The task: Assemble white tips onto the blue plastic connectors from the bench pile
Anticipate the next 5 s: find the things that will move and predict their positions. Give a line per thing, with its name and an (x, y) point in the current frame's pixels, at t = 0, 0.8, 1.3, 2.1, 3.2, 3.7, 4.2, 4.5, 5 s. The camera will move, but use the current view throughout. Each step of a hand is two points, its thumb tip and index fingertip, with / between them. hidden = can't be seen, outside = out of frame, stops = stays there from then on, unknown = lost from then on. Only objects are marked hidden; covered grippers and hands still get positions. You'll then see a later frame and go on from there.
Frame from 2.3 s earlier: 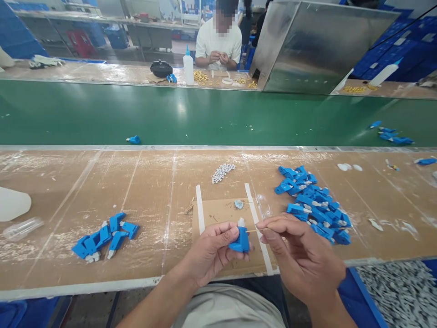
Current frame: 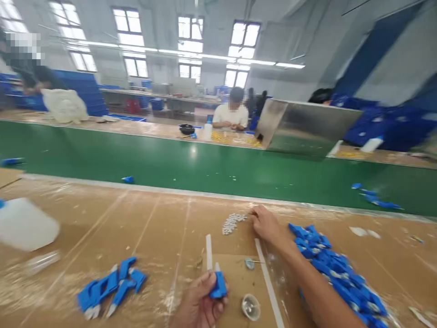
blue plastic connector: (218, 285) (228, 285) (229, 287) (251, 294) (252, 308) (255, 292) (218, 208) (205, 179) (205, 179)
small white tip: hidden hidden hidden (279, 284) (273, 293) (280, 280) hidden hidden hidden
left hand: (228, 264)/(231, 267) (227, 270)/(230, 272) (227, 271)/(230, 274) (263, 277)/(267, 282) (270, 291)/(269, 294) (278, 273)/(276, 275) (248, 175)/(243, 173) (325, 251)/(312, 236) (300, 253)/(293, 249)
right hand: (255, 212)/(252, 205) (263, 230)/(260, 233) (256, 231)/(257, 236) (282, 284)/(280, 287) (274, 295)/(280, 301) (289, 285)/(294, 299) outside (369, 317)/outside (329, 311)/outside

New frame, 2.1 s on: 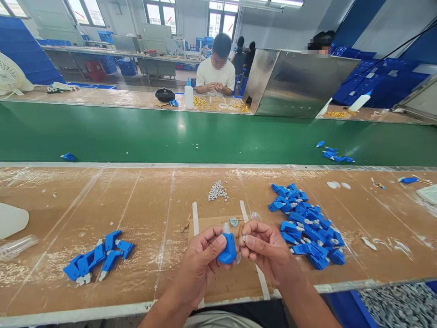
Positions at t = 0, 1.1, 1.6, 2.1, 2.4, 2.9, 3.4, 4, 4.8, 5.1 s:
blue plastic connector: (228, 248) (229, 258) (232, 245) (195, 183) (179, 156) stops
blue plastic connector: hidden hidden hidden hidden hidden (258, 210) (220, 228) (221, 236) (234, 248) (234, 248)
thin wooden stick: hidden hidden hidden hidden hidden hidden (240, 254) (237, 253) (246, 239) (244, 238)
small white tip: (242, 240) (237, 248) (245, 235) hidden hidden hidden hidden hidden hidden hidden
left hand: (228, 237)/(233, 240) (234, 248)/(234, 249) (241, 231)/(241, 232) (219, 145)/(214, 143) (285, 205)/(276, 194) (263, 210)/(259, 208) (221, 227)/(227, 223) (221, 231)/(227, 230) (233, 241)/(238, 246) (233, 241)/(236, 246)
right hand: (245, 239)/(244, 241) (237, 250)/(243, 253) (251, 238)/(256, 247) (318, 256)/(310, 268) (311, 247)/(307, 260) (283, 249)/(283, 261) (243, 250)/(243, 259) (244, 252)/(241, 259) (259, 242)/(257, 240) (256, 242)/(254, 240)

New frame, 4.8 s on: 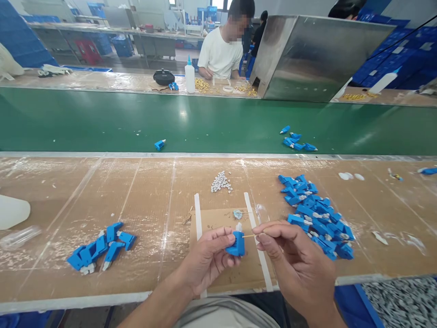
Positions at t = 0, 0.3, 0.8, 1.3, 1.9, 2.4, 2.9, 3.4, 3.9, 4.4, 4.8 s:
blue plastic connector: (237, 243) (236, 243) (233, 245) (205, 227) (198, 226) (216, 232) (227, 244) (226, 242) (238, 229) (195, 155) (173, 119)
bunch of blue plastic connectors: (295, 141) (295, 141) (295, 141) (295, 141) (295, 141) (295, 141) (295, 141) (295, 141) (295, 141) (295, 141) (231, 128)
thin wooden stick: (251, 236) (248, 234) (245, 235) (239, 214) hidden hidden hidden hidden hidden hidden hidden
small white tip: hidden hidden hidden hidden hidden (235, 226) (236, 236) (236, 236) hidden hidden hidden
left hand: (236, 236)/(241, 241) (236, 236)/(239, 241) (234, 238)/(235, 241) (205, 222)/(207, 221) (200, 222)/(202, 224) (214, 225)/(218, 226) (228, 238)/(231, 237) (230, 240)/(232, 239) (240, 215)/(239, 216) (207, 119)/(204, 124) (213, 180)/(220, 170)
right hand: (265, 239)/(263, 237) (261, 238)/(259, 236) (261, 240)/(260, 239) (245, 213)/(243, 212) (231, 189)/(231, 192) (237, 224)/(236, 226) (237, 237)/(237, 241) (237, 237)/(240, 245) (253, 230)/(251, 238) unknown

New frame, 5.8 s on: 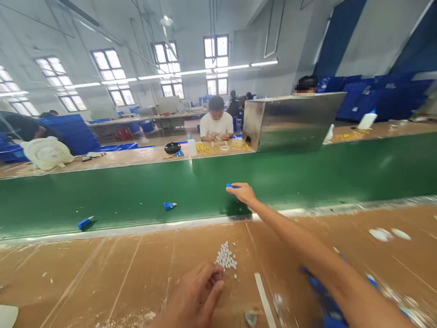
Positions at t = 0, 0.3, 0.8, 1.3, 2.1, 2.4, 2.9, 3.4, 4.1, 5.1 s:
bunch of blue plastic connectors: (232, 188) (302, 249) (414, 327) hidden hidden hidden hidden hidden hidden hidden
blue plastic connector: hidden hidden hidden (302, 310) outside outside outside outside outside outside
left hand: (218, 284)/(223, 275) (241, 294)/(244, 288) (305, 298)/(312, 287) (305, 314)/(299, 305) outside outside outside outside outside (202, 325)/(206, 327)
right hand: (229, 191)/(230, 187) (282, 245)/(279, 231) (347, 294)/(333, 266) outside outside outside outside outside outside (246, 278)/(241, 281)

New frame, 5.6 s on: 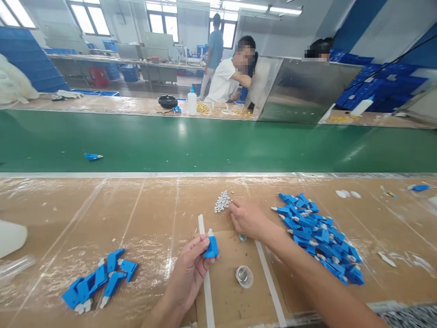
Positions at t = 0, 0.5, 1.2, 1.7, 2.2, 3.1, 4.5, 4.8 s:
blue plastic connector: (210, 246) (232, 265) (242, 274) (241, 245) (118, 164) stops
blue plastic connector: hidden hidden hidden hidden hidden (223, 244) (247, 285) (221, 266)
small white tip: hidden (246, 250) (247, 264) hidden hidden hidden hidden hidden
left hand: (207, 239)/(210, 242) (230, 256)/(235, 252) (238, 265)/(242, 263) (240, 231)/(241, 229) (255, 175)/(251, 168) (232, 245)/(226, 242) (250, 274)/(262, 280) (223, 260)/(231, 255)
right hand: (231, 215)/(229, 218) (249, 250)/(247, 256) (250, 264)/(248, 272) (255, 250)/(255, 258) (309, 277)/(306, 291) (249, 264)/(247, 271) (271, 276)/(267, 280) (265, 269)/(264, 276)

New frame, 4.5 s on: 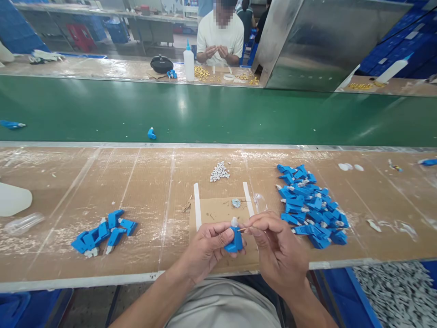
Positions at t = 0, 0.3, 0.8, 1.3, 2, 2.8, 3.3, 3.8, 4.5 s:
blue plastic connector: (234, 240) (212, 226) (202, 224) (202, 226) (221, 223) (228, 227) (236, 207) (204, 127) (204, 127)
left hand: (236, 230)/(248, 236) (212, 219)/(221, 216) (197, 216)/(205, 212) (195, 217)/(205, 215) (216, 217)/(226, 210) (224, 221)/(235, 216) (241, 196)/(246, 200) (258, 128)/(254, 124) (260, 170)/(258, 171)
right hand: (256, 232)/(252, 234) (252, 227)/(250, 233) (235, 181)/(231, 184) (227, 177)/(225, 182) (230, 213)/(227, 214) (229, 221)/(228, 224) (244, 209)/(248, 215) (308, 242)/(300, 251) (265, 236)/(265, 244)

